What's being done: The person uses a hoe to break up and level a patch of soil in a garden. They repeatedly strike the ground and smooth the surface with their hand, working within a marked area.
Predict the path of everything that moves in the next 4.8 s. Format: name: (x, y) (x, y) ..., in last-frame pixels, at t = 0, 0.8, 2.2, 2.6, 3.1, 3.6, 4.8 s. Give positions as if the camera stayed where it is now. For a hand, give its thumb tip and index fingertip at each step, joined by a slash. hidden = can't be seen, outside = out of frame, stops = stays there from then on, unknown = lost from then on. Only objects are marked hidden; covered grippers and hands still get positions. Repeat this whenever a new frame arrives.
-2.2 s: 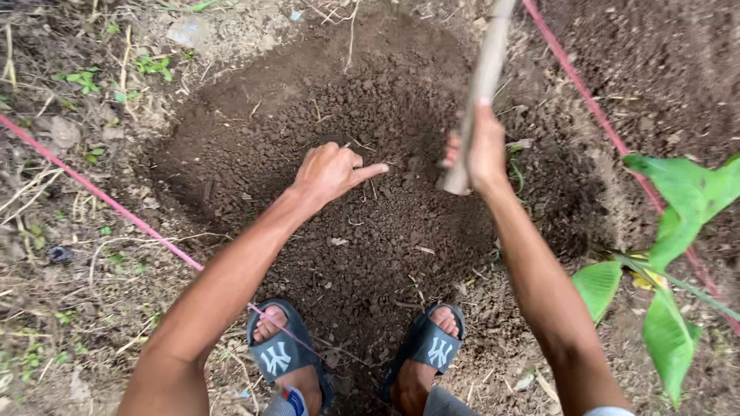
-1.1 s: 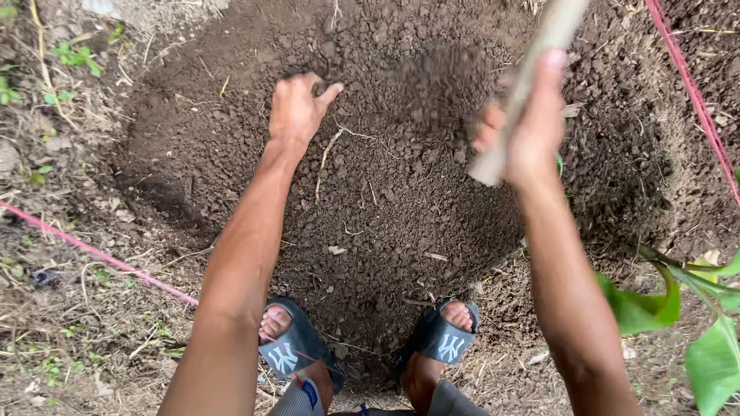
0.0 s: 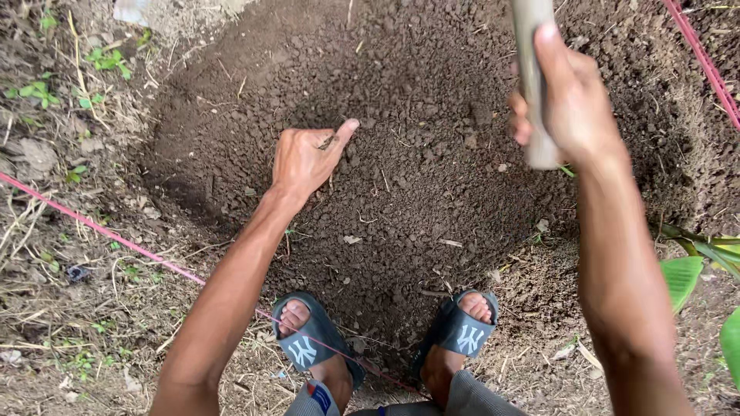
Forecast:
short wooden-handled hoe: (533, 35) (440, 111) (599, 98) (471, 159) (453, 61) (471, 3) (385, 43)
left hand: (346, 132)/(331, 139) (328, 102)/(324, 123) (312, 77)/(299, 113) (317, 97)/(303, 76) (314, 138)/(314, 107) (300, 138)/(295, 133) (274, 120)/(258, 113)
right hand: (547, 26)/(513, 75) (459, 126)/(449, 158) (595, 181)/(560, 198) (486, 206)/(476, 223) (462, 82)/(438, 105) (476, 23)/(433, 69) (390, 59)/(389, 101)

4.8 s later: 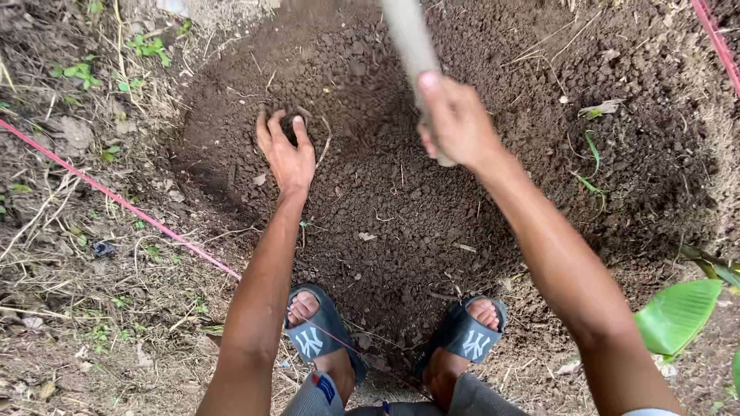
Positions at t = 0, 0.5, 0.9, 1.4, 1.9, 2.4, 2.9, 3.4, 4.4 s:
short wooden-handled hoe: (414, 49) (491, 42) (480, 127) (516, 176) outside (536, 227) (625, 241) (739, 240) (641, 128)
left hand: (297, 118)/(282, 111) (315, 91)/(288, 83) (349, 122)/(329, 104) (391, 117)/(394, 94) (413, 150)/(388, 147) (421, 157)/(430, 131) (448, 171)/(421, 165) (392, 135)/(368, 145) (412, 155)/(377, 165)
right hand: (418, 64)/(412, 106) (505, 54)/(473, 107) (525, 200)/(525, 213) (520, 230)/(510, 240) outside (532, 234)/(509, 262) (590, 268)/(540, 269) (696, 286)/(612, 262) (654, 164)/(603, 193)

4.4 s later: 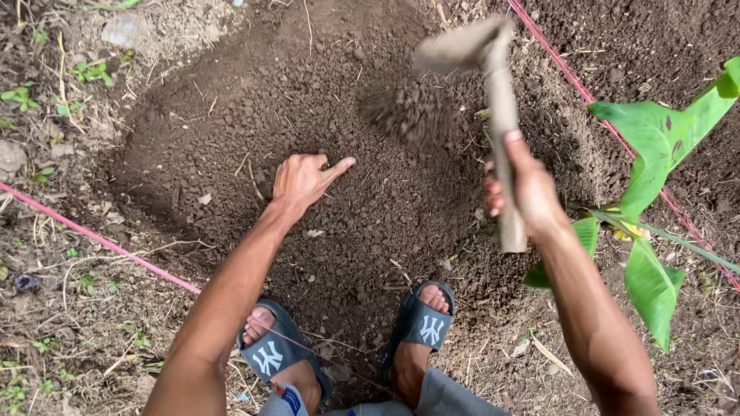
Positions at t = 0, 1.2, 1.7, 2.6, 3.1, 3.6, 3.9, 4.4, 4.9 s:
short wooden-handled hoe: (503, 116) (449, 113) (443, 126) (532, 88) (482, 100) (487, 97) (587, 52) (546, 49) (500, 71)
left hand: (346, 166)/(317, 179) (329, 179)/(310, 178) (308, 168)/(313, 149) (307, 167)/(293, 155) (305, 170)/(270, 149) (309, 165)/(274, 145) stops
right hand: (516, 138)/(492, 169) (463, 130)/(452, 159) (450, 134)/(439, 161) (533, 110)/(503, 130) (487, 147)/(485, 160) (475, 127)/(468, 144) (536, 102)/(519, 109) (527, 114)/(502, 128) (499, 116)/(481, 136)

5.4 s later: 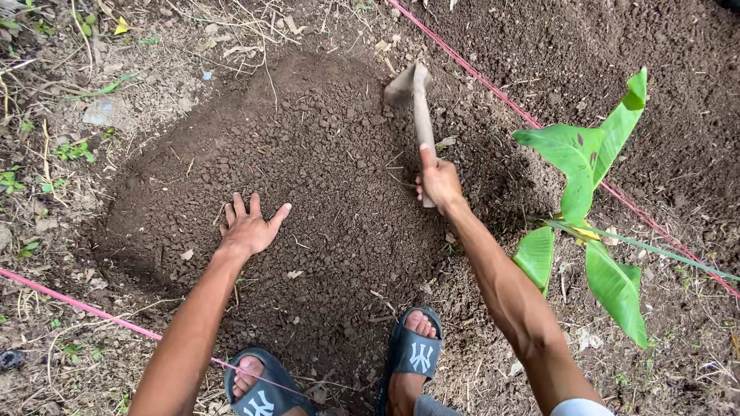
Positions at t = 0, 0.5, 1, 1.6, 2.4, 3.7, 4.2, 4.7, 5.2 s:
short wooden-handled hoe: (423, 125) (419, 125) (472, 87) (460, 90) (441, 134) (447, 141) (440, 151) (435, 147) (423, 122)
right hand: (424, 148)/(416, 172) (423, 144)/(417, 165) (443, 127)/(424, 140) (441, 125)/(417, 148) (446, 152)/(426, 182) (460, 160)/(439, 185) (449, 162)/(430, 188) (437, 160)/(418, 182) (431, 143)/(403, 168)

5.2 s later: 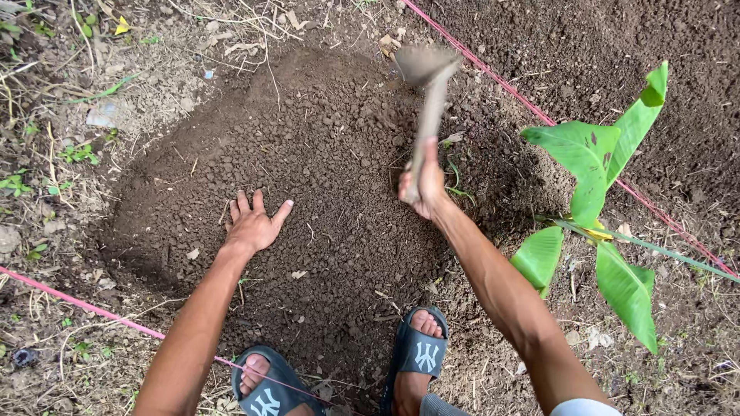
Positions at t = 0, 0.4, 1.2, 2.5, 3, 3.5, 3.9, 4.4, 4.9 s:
short wooden-handled hoe: (430, 118) (461, 138) (519, 228) (501, 128) (472, 80) (400, 138) (363, 140) (371, 98) (438, 113)
left hand: (290, 203)/(257, 190) (290, 203)/(258, 190) (313, 165)/(306, 145) (362, 172)/(352, 170) (332, 194)/(313, 202) (311, 203)/(286, 214) (305, 190)/(274, 214) (263, 180)/(263, 187) (314, 123)/(305, 105)
right hand: (438, 140)/(409, 166) (467, 196)/(452, 215) (496, 297)/(476, 305) (488, 171)/(452, 193) (485, 112)/(453, 152) (428, 170)/(423, 207) (372, 142)/(354, 171) (379, 134)/(359, 166) (450, 161)/(441, 172)

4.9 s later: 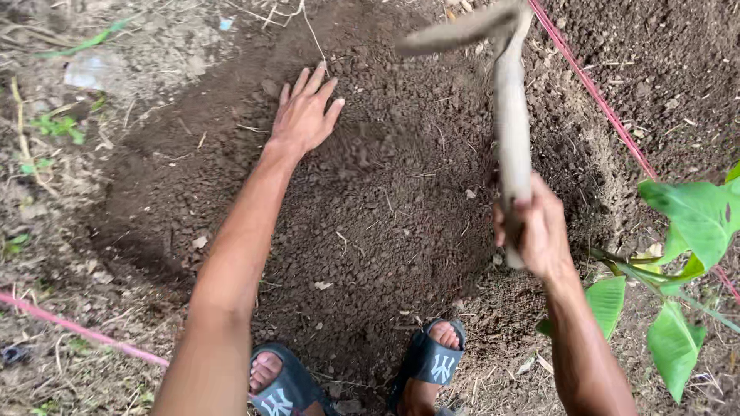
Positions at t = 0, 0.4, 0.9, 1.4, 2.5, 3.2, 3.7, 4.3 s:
short wooden-handled hoe: (512, 121) (439, 144) (448, 173) (462, 82) (428, 89) (309, 128) (450, 90) (398, 168)
left hand: (346, 96)/(336, 69) (328, 115)/(325, 99) (300, 116)/(287, 95) (292, 116)/(274, 107) (205, 138)/(206, 131) (192, 177)/(175, 166) (264, 172)/(224, 155) (219, 151)/(219, 132)
right hand: (518, 187)/(498, 190) (441, 166)/(434, 176) (444, 206)/(430, 224) (452, 107)/(428, 127) (433, 136)/(427, 162) (308, 171)/(313, 187) (452, 120)/(433, 147) (430, 235)/(434, 228)

